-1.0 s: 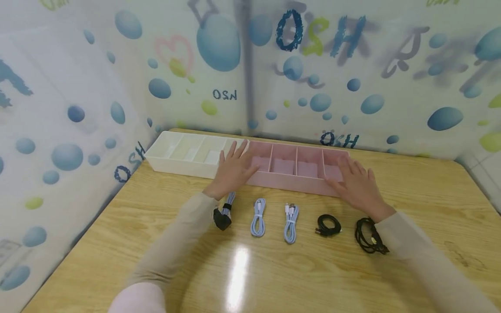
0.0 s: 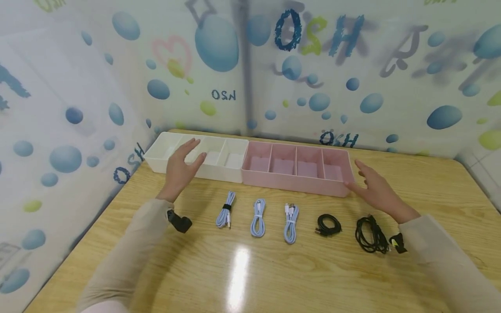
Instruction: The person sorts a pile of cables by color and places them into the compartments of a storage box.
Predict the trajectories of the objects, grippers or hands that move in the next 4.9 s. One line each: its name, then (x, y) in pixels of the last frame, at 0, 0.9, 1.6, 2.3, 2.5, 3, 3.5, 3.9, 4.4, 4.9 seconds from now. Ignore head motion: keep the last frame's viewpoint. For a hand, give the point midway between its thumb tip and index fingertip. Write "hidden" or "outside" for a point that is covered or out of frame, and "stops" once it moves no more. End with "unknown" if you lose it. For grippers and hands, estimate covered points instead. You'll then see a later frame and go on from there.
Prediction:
left hand: (197, 147) (157, 143) (146, 145) (141, 146) (144, 147) stops

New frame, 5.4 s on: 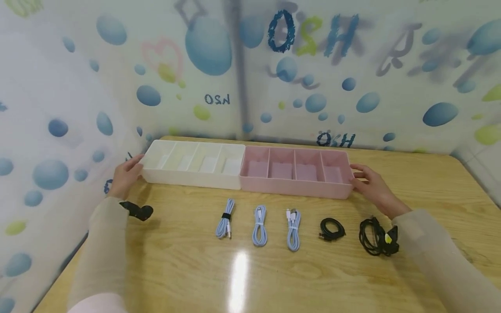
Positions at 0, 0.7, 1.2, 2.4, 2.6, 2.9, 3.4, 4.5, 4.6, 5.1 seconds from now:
white compartment storage box: (193, 164) (194, 165) (196, 165) (208, 167) (211, 168) (214, 167) (222, 167) (236, 169) (237, 169) (243, 170)
pink compartment storage box: (296, 172) (296, 172) (299, 173) (314, 174) (317, 175) (322, 176) (330, 177) (347, 180) (349, 181) (354, 181)
left hand: (137, 157) (138, 157) (141, 157) (151, 161) (153, 161) (157, 161) (164, 161) (179, 161) (180, 161) (185, 162)
right hand: (347, 170) (347, 171) (350, 172) (366, 173) (369, 174) (374, 175) (383, 178) (402, 182) (403, 183) (410, 183)

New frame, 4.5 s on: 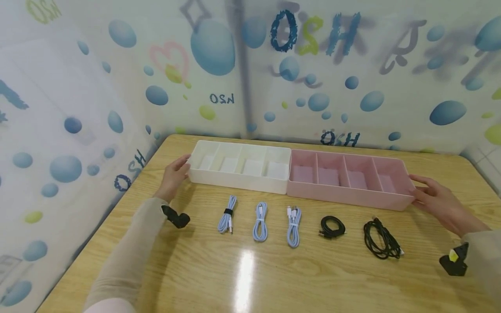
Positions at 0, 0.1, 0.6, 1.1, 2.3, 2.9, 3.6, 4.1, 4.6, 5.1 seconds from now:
white compartment storage box: (240, 167) (240, 167) (246, 168) (249, 168) (257, 171) stops
pink compartment storage box: (349, 179) (351, 179) (357, 180) (361, 180) (371, 182) stops
left hand: (184, 158) (185, 159) (190, 159) (193, 160) (200, 163) stops
right hand: (405, 181) (407, 182) (415, 182) (419, 182) (430, 182) (433, 183) (433, 183) (433, 184) (435, 185) (435, 190)

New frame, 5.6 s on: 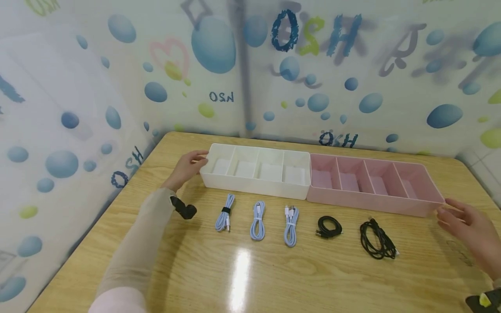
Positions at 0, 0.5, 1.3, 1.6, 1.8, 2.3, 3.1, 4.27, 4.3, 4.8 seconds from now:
right hand: (438, 203) (421, 213) (396, 225) (390, 228) (387, 231) (382, 233) (376, 234) (380, 234) stops

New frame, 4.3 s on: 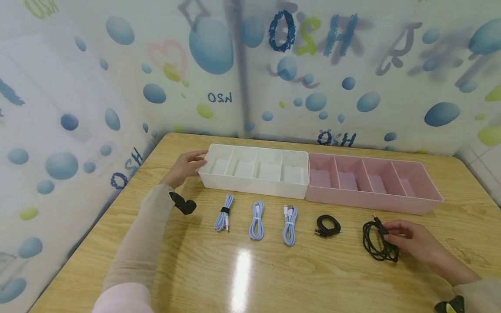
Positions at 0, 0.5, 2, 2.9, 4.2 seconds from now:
loosely coiled black cable: (380, 240) (381, 240) (380, 235) (372, 209) (357, 180)
right hand: (379, 232) (380, 233) (382, 226) (377, 202) (362, 170)

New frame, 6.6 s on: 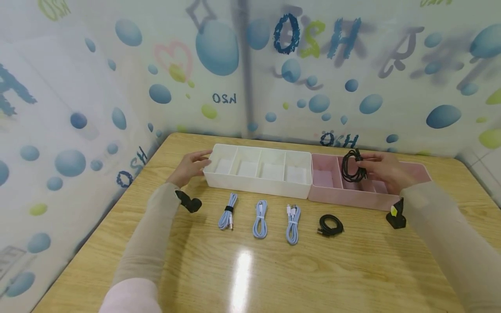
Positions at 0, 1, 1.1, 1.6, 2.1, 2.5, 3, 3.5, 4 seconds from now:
loosely coiled black cable: (353, 166) (350, 169) (350, 169) (350, 172) (350, 173) (350, 173) (351, 178) stops
right hand: (354, 158) (348, 164) (347, 164) (346, 167) (346, 166) (347, 167) stops

